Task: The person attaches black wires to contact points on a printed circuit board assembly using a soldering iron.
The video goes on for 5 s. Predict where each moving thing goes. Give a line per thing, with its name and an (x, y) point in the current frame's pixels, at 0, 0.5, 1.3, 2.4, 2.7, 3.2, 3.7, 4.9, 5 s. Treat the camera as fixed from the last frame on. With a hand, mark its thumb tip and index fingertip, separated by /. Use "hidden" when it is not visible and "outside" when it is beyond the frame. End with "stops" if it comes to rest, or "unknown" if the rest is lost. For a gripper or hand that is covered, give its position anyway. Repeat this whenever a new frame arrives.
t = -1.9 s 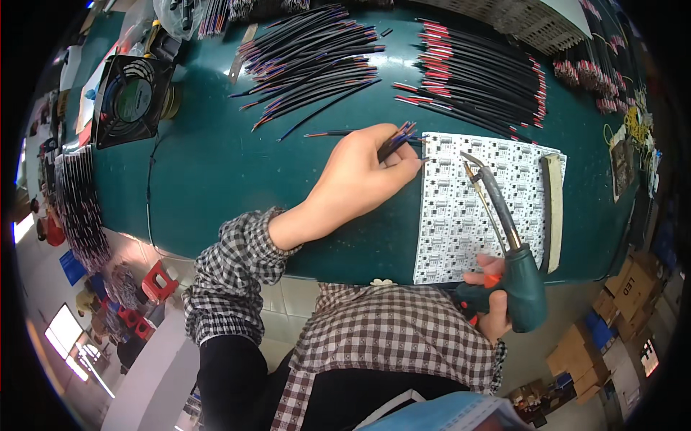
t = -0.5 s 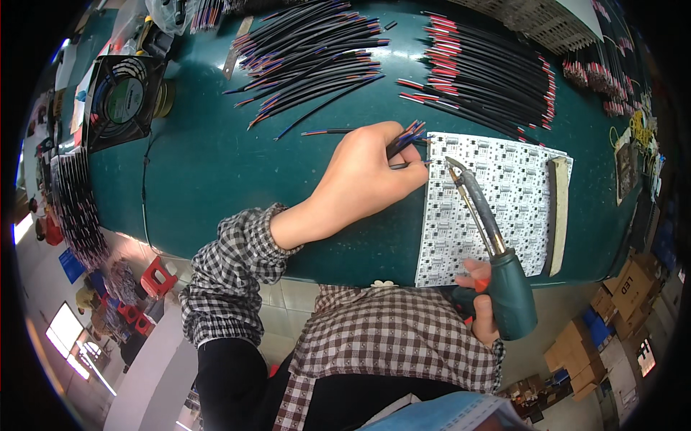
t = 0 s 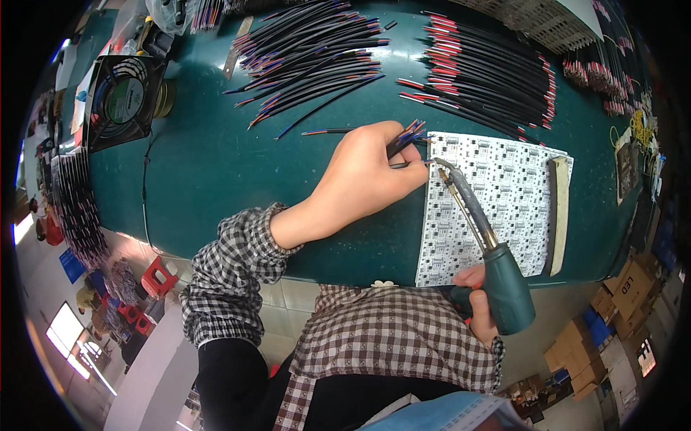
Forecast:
green soldering gun: (499, 262) (506, 265) (497, 267) (502, 269) (521, 269) (514, 279) (501, 280) (533, 254) (533, 255)
handful of black wires: (401, 141) (401, 140) (412, 133) (411, 137) (388, 191) (400, 168) (406, 163) (421, 270) (417, 256)
black wire: (399, 166) (399, 165) (404, 158) (401, 159) hidden hidden hidden (323, 182) (323, 182)
left hand: (414, 167)/(406, 164) (414, 167)/(405, 163) (413, 164)/(399, 158) (411, 161)/(399, 152) (403, 187)/(395, 162) (415, 185)/(404, 176) (412, 183)/(399, 174) (444, 275)/(443, 262) (442, 259)/(436, 250)
right hand: (463, 292)/(485, 253) (464, 294)/(485, 253) (462, 300)/(475, 265) (468, 301)/(487, 258) (498, 300)/(495, 262) (486, 311)/(494, 266) (463, 312)/(484, 267) (460, 272)/(488, 257) (466, 275)/(491, 260)

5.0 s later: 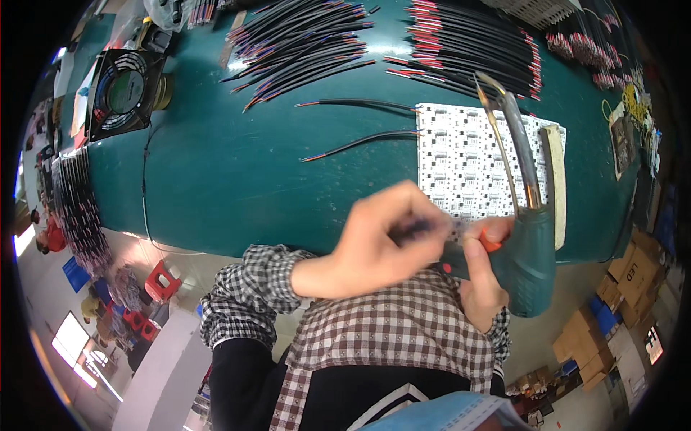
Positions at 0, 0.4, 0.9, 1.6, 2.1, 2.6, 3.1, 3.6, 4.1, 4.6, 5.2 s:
green soldering gun: (533, 223) (504, 258) (492, 256) (499, 260) (492, 260) (489, 258) (496, 263) (514, 267) (504, 271) (497, 270) (520, 218)
handful of black wires: (412, 230) (393, 138) (395, 139) (396, 138) (408, 134) (410, 134) (410, 134) (403, 168) (396, 162) (394, 157) (424, 244)
black wire: hidden (392, 161) (392, 162) (394, 162) (398, 156) (399, 157) (398, 156) (332, 135) stops
left hand: (439, 232)/(432, 222) (407, 162)/(397, 156) (404, 163)/(395, 157) (406, 163)/(397, 157) (403, 158)/(393, 150) (403, 158)/(394, 148) (404, 157)/(394, 146) (406, 180)/(400, 165) (407, 178)/(395, 178) (402, 173)/(383, 178) (437, 252)/(435, 239)
right hand: (465, 249)/(490, 231) (463, 295)/(497, 237) (457, 284)/(463, 265) (469, 290)/(481, 252) (459, 289)/(463, 269) (455, 287)/(464, 260) (461, 295)/(476, 257) (487, 298)/(492, 252) (473, 306)/(483, 258) (466, 304)/(486, 255) (453, 253)/(477, 225)

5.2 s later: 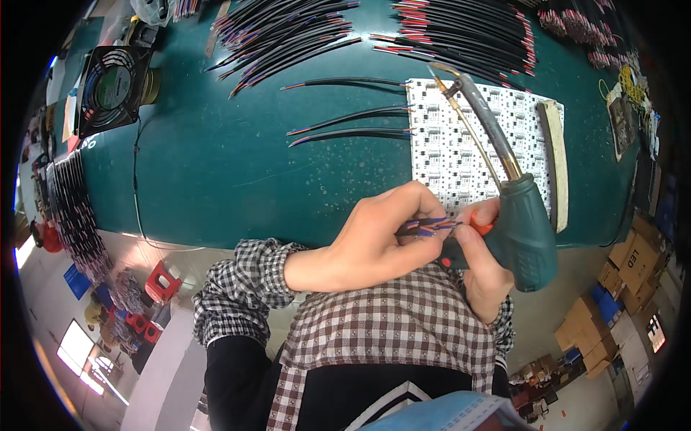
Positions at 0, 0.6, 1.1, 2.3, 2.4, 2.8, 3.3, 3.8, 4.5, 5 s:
green soldering gun: (520, 196) (510, 251) (493, 254) (491, 257) (490, 258) (491, 254) (488, 252) (491, 258) (488, 258) (484, 259)
handful of black wires: (421, 227) (388, 141) (388, 139) (397, 132) stops
left hand: (435, 235)/(432, 222) (399, 163)/(391, 161) (400, 163)/(391, 160) (401, 157)/(384, 153) stops
right hand: (452, 236)/(475, 205) (477, 284)/(501, 227) (457, 284)/(469, 253) (460, 285)/(464, 260) (458, 285)/(463, 262) (458, 283)/(465, 257) (457, 279)/(475, 240) (456, 286)/(464, 260) (453, 284)/(465, 258) (443, 287)/(459, 259)

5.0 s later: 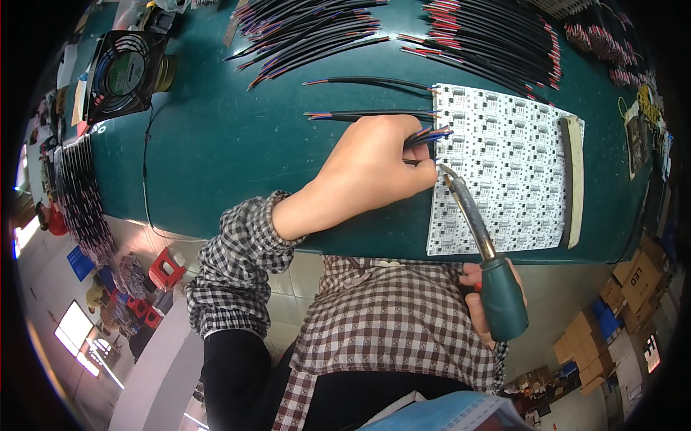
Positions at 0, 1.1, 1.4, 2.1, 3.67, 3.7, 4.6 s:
green soldering gun: (496, 270) (501, 272) (504, 273) (527, 271) (551, 232) (550, 222) (524, 269)
handful of black wires: (423, 137) (425, 138) (426, 137) (414, 160) (430, 202) (432, 210) (416, 159)
black wire: (411, 162) (414, 161) (414, 161) (350, 156) stops
left hand: (423, 166)/(408, 157) (426, 166)/(411, 157) (425, 166)/(410, 156) (420, 174)/(405, 168) (446, 212)/(433, 205) (449, 223)/(438, 216) (424, 175)/(410, 174)
right hand: (453, 295)/(472, 268) (463, 295)/(477, 267) (469, 294)/(476, 275) (494, 296)/(519, 244) (494, 264)/(504, 232) (490, 249)/(503, 221) (495, 297)/(507, 249)

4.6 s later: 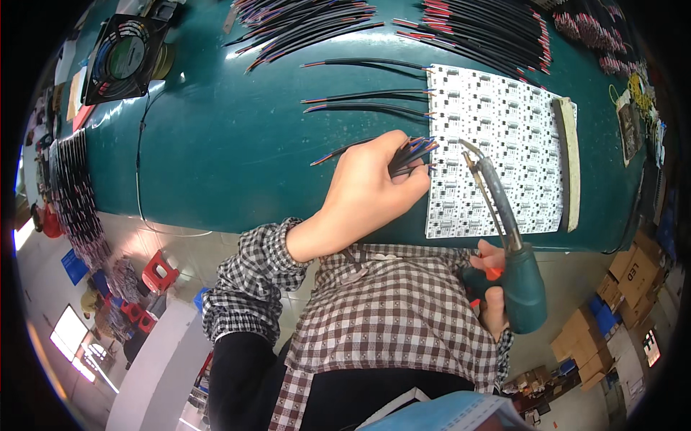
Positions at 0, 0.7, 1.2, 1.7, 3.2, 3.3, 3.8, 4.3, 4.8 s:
green soldering gun: (519, 262) (501, 265) (504, 268) (503, 259) (497, 263) (502, 264) (518, 264) (516, 265) (506, 261)
handful of black wires: (408, 154) (410, 153) (411, 153) (410, 150) (419, 151) (420, 147) (403, 128) (400, 150) (404, 139)
black wire: (402, 171) (402, 172) (403, 172) (402, 167) (407, 164) (409, 159) (329, 151) stops
left hand: (416, 170)/(402, 169) (417, 171)/(400, 167) (419, 171)/(401, 169) (418, 165)/(399, 166) (417, 165)/(399, 159) (418, 160)/(401, 155) (395, 144)/(389, 136) (414, 164)/(403, 158) (417, 162)/(405, 156)
right hand: (491, 290)/(501, 243) (463, 290)/(483, 252) (465, 291)/(488, 250) (464, 290)/(486, 250) (452, 296)/(473, 262) (462, 291)/(481, 254) (490, 292)/(500, 251) (488, 290)/(500, 245) (472, 287)/(488, 248)

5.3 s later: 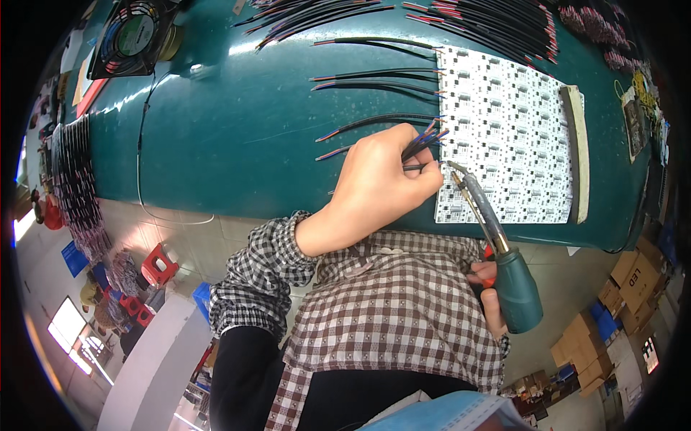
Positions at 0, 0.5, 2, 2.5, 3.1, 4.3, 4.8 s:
handful of black wires: (418, 144) (420, 146) (430, 137) (431, 140) (430, 137) (411, 151) (413, 153)
black wire: (412, 167) (414, 170) (417, 162) (417, 162) (417, 157) (359, 133) (359, 133)
left hand: (426, 167)/(415, 162) (427, 170)/(416, 165) (428, 166)/(415, 156) (427, 165)/(415, 154) (432, 160)/(416, 148) (427, 173)/(402, 168) (428, 175)/(405, 168)
right hand: (476, 292)/(498, 250) (476, 293)/(496, 254) (473, 295)/(494, 255) (468, 296)/(491, 262) (486, 299)/(501, 253) (479, 296)/(496, 259) (487, 286)/(485, 266)

